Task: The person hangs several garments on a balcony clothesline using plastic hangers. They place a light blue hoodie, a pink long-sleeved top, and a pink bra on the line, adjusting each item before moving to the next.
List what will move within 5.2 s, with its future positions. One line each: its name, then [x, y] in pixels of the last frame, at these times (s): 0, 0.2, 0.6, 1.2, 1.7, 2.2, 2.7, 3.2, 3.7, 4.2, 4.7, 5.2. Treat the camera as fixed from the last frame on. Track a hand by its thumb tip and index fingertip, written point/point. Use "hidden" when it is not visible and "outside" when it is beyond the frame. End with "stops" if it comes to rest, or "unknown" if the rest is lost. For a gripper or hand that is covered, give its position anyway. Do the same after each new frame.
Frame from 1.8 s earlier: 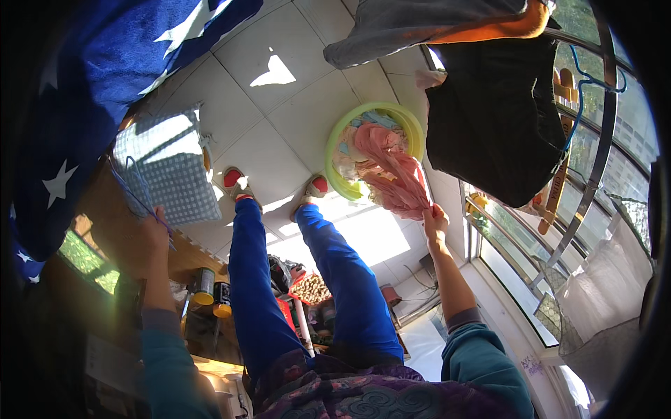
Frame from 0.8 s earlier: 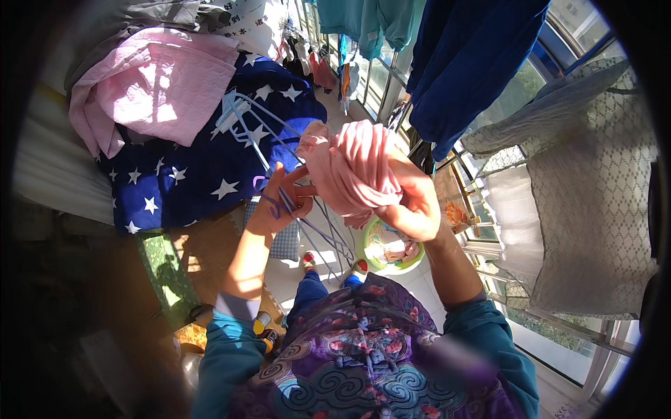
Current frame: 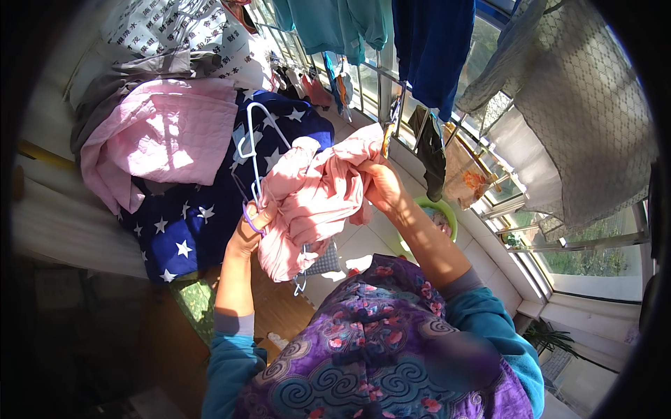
pink long-sleeved top with lace neckline: [315, 199] [321, 193] [319, 177] [285, 205] [305, 245] [260, 259] [219, 202] [264, 184] [254, 186] [202, 249] [174, 242] [214, 180]
purple plastic hanger: [250, 207] [234, 220] [201, 206] [227, 180] [204, 227] [203, 240] [171, 172] [220, 162] stops
blue plastic hanger: [288, 251] [251, 207] [238, 239] [281, 133] [292, 225] [279, 238] [237, 172] [246, 137] stops
light blue wire hanger: [260, 141] [239, 150] [189, 148] [275, 154] [234, 221] [231, 231] [173, 151] [248, 141] stops
left hand: [276, 202]/[286, 181] [262, 200]/[269, 188] [211, 181]/[214, 172] [274, 171]/[275, 162] [278, 239]/[279, 224] [254, 246]/[252, 235] [206, 177]/[205, 155] [249, 195]/[245, 195] [251, 204]/[254, 197] [167, 247]/[172, 232] [151, 247]/[146, 243] [224, 197]/[218, 202]
right hand: [356, 163]/[347, 149] [380, 153]/[364, 136] [450, 134]/[435, 112] [329, 155]/[325, 137] [286, 204]/[304, 206] [266, 240]/[266, 241] [216, 158]/[217, 164] [280, 177]/[280, 171] [287, 196]/[289, 193] [229, 227]/[235, 226] [174, 197]/[175, 199] [173, 176]/[176, 176]

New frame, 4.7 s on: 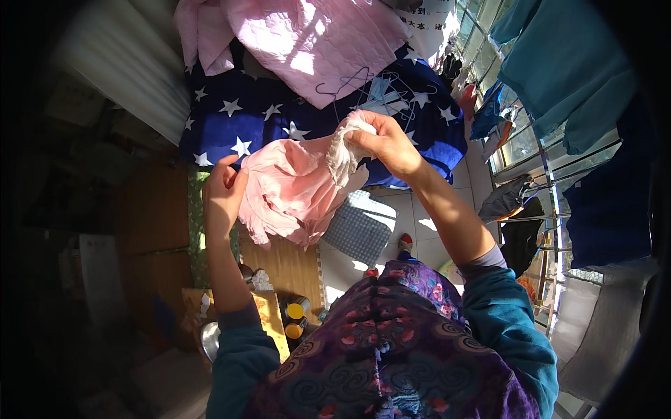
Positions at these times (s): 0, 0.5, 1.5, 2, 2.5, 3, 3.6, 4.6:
pink long-sleeved top with lace neckline: [296, 189] [384, 144] [373, 189] [365, 166] [418, 134] [446, 205] [507, 314] [533, 342]
blue plastic hanger: [404, 103] [404, 103] [415, 92] [455, 107] [384, 61] [410, 96] [536, 189] [570, 277]
left hand: [247, 165]/[241, 154] [369, 163]/[355, 160] [351, 180]/[353, 180] [353, 164]/[348, 164] [405, 113]/[393, 90] [417, 208]/[426, 172] [493, 293]/[492, 286] [554, 301]/[550, 304]
right hand: [344, 138]/[340, 139] [352, 105]/[352, 107] [425, 115]/[419, 118] [474, 136]/[468, 138] [425, 149]/[441, 135] [476, 184]/[480, 181] [548, 304]/[551, 298] [555, 345]/[556, 340]

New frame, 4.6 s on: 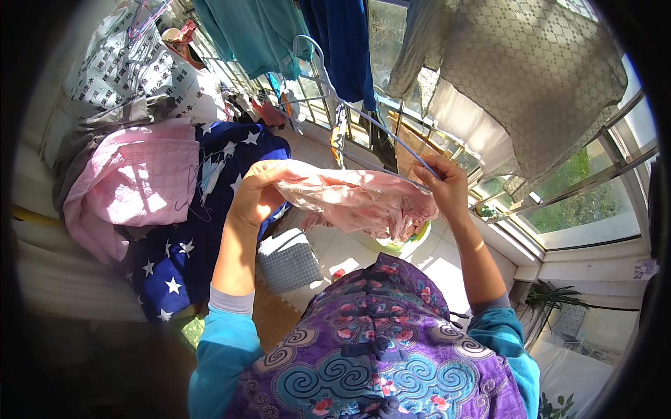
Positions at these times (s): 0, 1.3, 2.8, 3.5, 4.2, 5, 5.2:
pink long-sleeved top with lace neckline: [356, 201] [310, 194] [350, 200] [333, 202] [364, 188] [401, 168] [398, 153]
blue plastic hanger: [351, 120] [340, 158] [327, 163] [324, 157] [338, 112] [475, 70] [516, 79]
left hand: [282, 166]/[298, 169] [287, 157]/[298, 139] [277, 193]/[277, 189] [282, 171]/[279, 169] [336, 135]/[347, 128] [303, 89]/[312, 75] [285, 62]/[295, 63]
right hand: [418, 169]/[418, 164] [459, 151]/[427, 153] [433, 149]/[425, 149] [438, 161]/[433, 157] [444, 156]/[446, 129] [541, 164]/[543, 152] [562, 182]/[565, 170]

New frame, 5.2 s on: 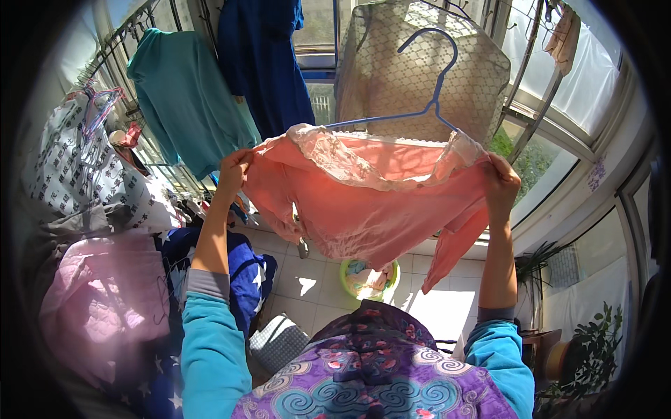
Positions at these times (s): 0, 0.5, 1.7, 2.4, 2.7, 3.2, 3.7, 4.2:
pink long-sleeved top with lace neckline: [367, 199] [367, 211] [422, 172] [457, 82] [447, 60] [529, 142] [597, 159] [597, 103]
blue plastic hanger: [430, 113] [416, 122] [431, 69] outside outside [548, 80] [608, 87] [558, 31]
gray lace top on a dark hanger: [425, 73] [425, 73] [425, 73] [425, 73] [425, 73] [425, 73] [500, 67] [530, 77]
left hand: [251, 153]/[259, 152] [251, 142]/[258, 144] [326, 75]/[320, 79] outside/[315, 4] [322, 24]/[327, 28] [437, 34]/[446, 31] [517, 76]/[498, 72] [524, 69]/[503, 66]
right hand: [486, 163]/[484, 154] [485, 164]/[482, 153] [511, 153]/[511, 147] outside [536, 26]/[522, 24] [608, 178]/[601, 171] unknown

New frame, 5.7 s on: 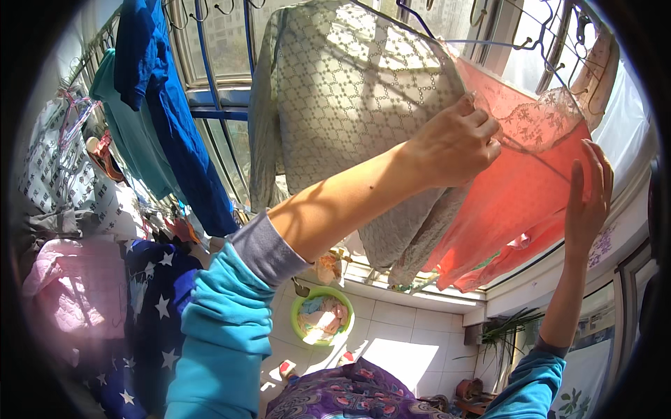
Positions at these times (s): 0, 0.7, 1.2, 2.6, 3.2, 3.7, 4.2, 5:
pink pants: hidden hidden hidden [338, 311] [338, 311] [335, 317] [282, 323] [162, 332]
gray lace top on a dark hanger: [362, 120] [393, 130] [421, 88] [370, 120] stops
left hand: [485, 157]/[487, 145] [323, 126]/[330, 109] [279, 73]/[284, 65] [266, 365]/[269, 365] [305, 388]/[306, 388] [310, 387]/[312, 386] [298, 353]/[299, 355] [173, 386]/[176, 387]
right hand: [577, 159]/[583, 138] [506, 67]/[499, 76] outside [337, 220]/[331, 200] [342, 327]/[343, 321] [339, 317]/[341, 317] [307, 331]/[303, 327] [179, 290]/[176, 288]

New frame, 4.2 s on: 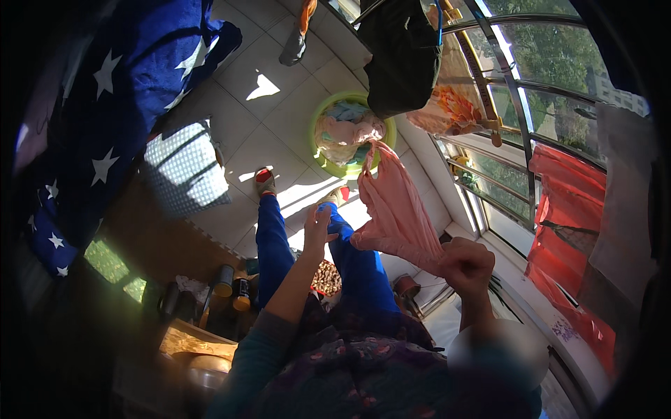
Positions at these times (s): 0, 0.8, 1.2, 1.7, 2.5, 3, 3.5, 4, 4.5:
left hand: [332, 212]/[322, 205] [126, 361]/[129, 353] unknown

